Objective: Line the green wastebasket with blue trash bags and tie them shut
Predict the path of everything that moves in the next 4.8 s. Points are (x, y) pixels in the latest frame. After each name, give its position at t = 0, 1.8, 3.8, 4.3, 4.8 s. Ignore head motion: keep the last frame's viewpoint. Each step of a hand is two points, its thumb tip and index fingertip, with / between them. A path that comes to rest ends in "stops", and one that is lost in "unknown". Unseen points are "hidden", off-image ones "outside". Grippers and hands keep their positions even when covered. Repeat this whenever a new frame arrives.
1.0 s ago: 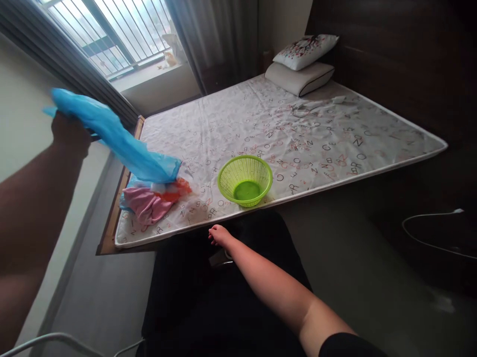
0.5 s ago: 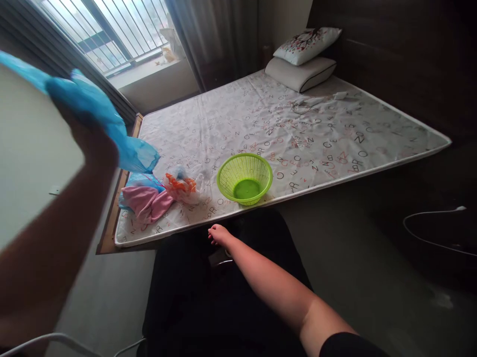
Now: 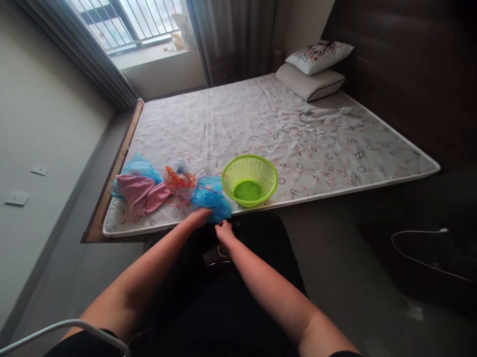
blue drawstring trash bag: (136, 172) (136, 172) (144, 284) (167, 284) (134, 296)
pink cloth: (142, 194) (176, 211) (151, 235) stops
left hand: (207, 218)/(213, 218) (171, 214)/(177, 205) (121, 276)/(130, 257) (145, 268)/(156, 261) (158, 300)/(158, 278)
right hand: (217, 227)/(217, 225) (258, 236)/(259, 234) (182, 261)/(192, 250) (204, 257)/(206, 244) (167, 294)/(170, 287)

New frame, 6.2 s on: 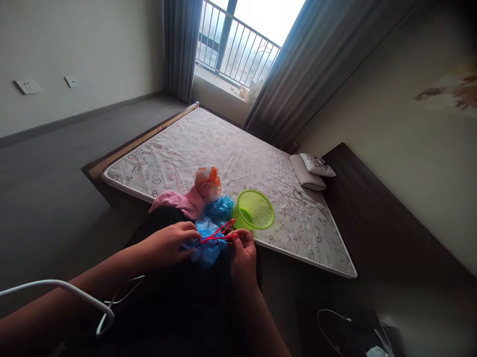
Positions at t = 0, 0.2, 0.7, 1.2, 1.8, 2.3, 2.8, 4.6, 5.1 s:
blue drawstring trash bag: (208, 242) (210, 239) (201, 243) (201, 241) (199, 238) (196, 239) (199, 244) (215, 230) (185, 230)
left hand: (196, 250)/(204, 244) (208, 252)/(209, 251) (188, 223)/(187, 226) (177, 213)/(182, 220) (177, 214)/(180, 219) (193, 241)/(190, 203) (179, 220)/(183, 216) unknown
right hand: (235, 233)/(235, 234) (232, 234)/(233, 234) (269, 232)/(268, 230) (209, 249)/(208, 241) (222, 238)/(231, 221) (210, 232)/(211, 232) (215, 241)/(214, 234) (201, 242)/(199, 225) unknown

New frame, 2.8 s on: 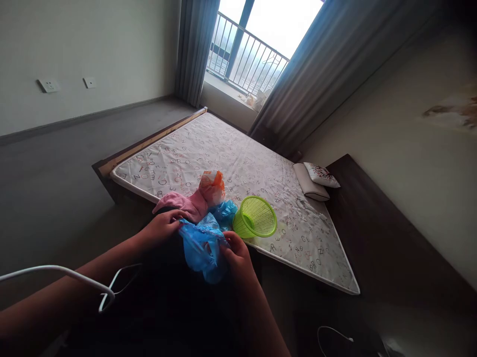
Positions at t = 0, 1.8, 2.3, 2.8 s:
blue drawstring trash bag: (204, 247) (222, 234) (191, 233) (169, 232)
right hand: (221, 245)/(219, 238) (208, 245)/(207, 228) unknown

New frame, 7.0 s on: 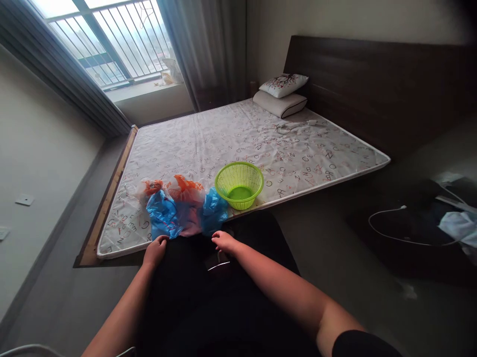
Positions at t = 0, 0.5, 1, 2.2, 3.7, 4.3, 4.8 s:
blue drawstring trash bag: (214, 211) (214, 211) (214, 211) (214, 209) (214, 209) (216, 214) (217, 231)
left hand: (165, 240)/(169, 239) (164, 241)/(169, 240) (164, 241)/(169, 239) (165, 240)/(169, 239) (165, 240)/(169, 239) (179, 241)/(181, 240) (199, 245)/(199, 238)
right hand: (213, 240)/(211, 238) (210, 228)/(210, 229) (210, 223)/(210, 228) (218, 211)/(214, 212) (208, 221)/(205, 223) (203, 244)/(203, 247) (192, 274)/(195, 276)

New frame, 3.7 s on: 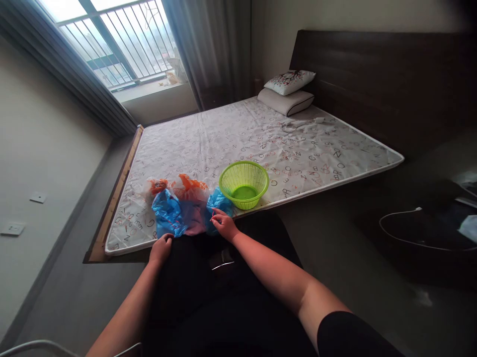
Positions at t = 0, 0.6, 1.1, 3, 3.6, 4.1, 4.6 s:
blue drawstring trash bag: (218, 208) (220, 213) (221, 230) (207, 235) (203, 242) (210, 240) (205, 240)
left hand: (170, 238)/(174, 237) (183, 239)/(186, 239) (203, 244)/(203, 237) (194, 234)/(191, 229) (191, 236)/(194, 231) (195, 236)/(195, 228) (178, 235)/(178, 232)
right hand: (212, 220)/(210, 222) (208, 243)/(207, 246) (197, 273)/(200, 275) (217, 218)/(215, 220) (210, 235)/(208, 229) (218, 221)/(217, 220) (228, 226)/(224, 225)

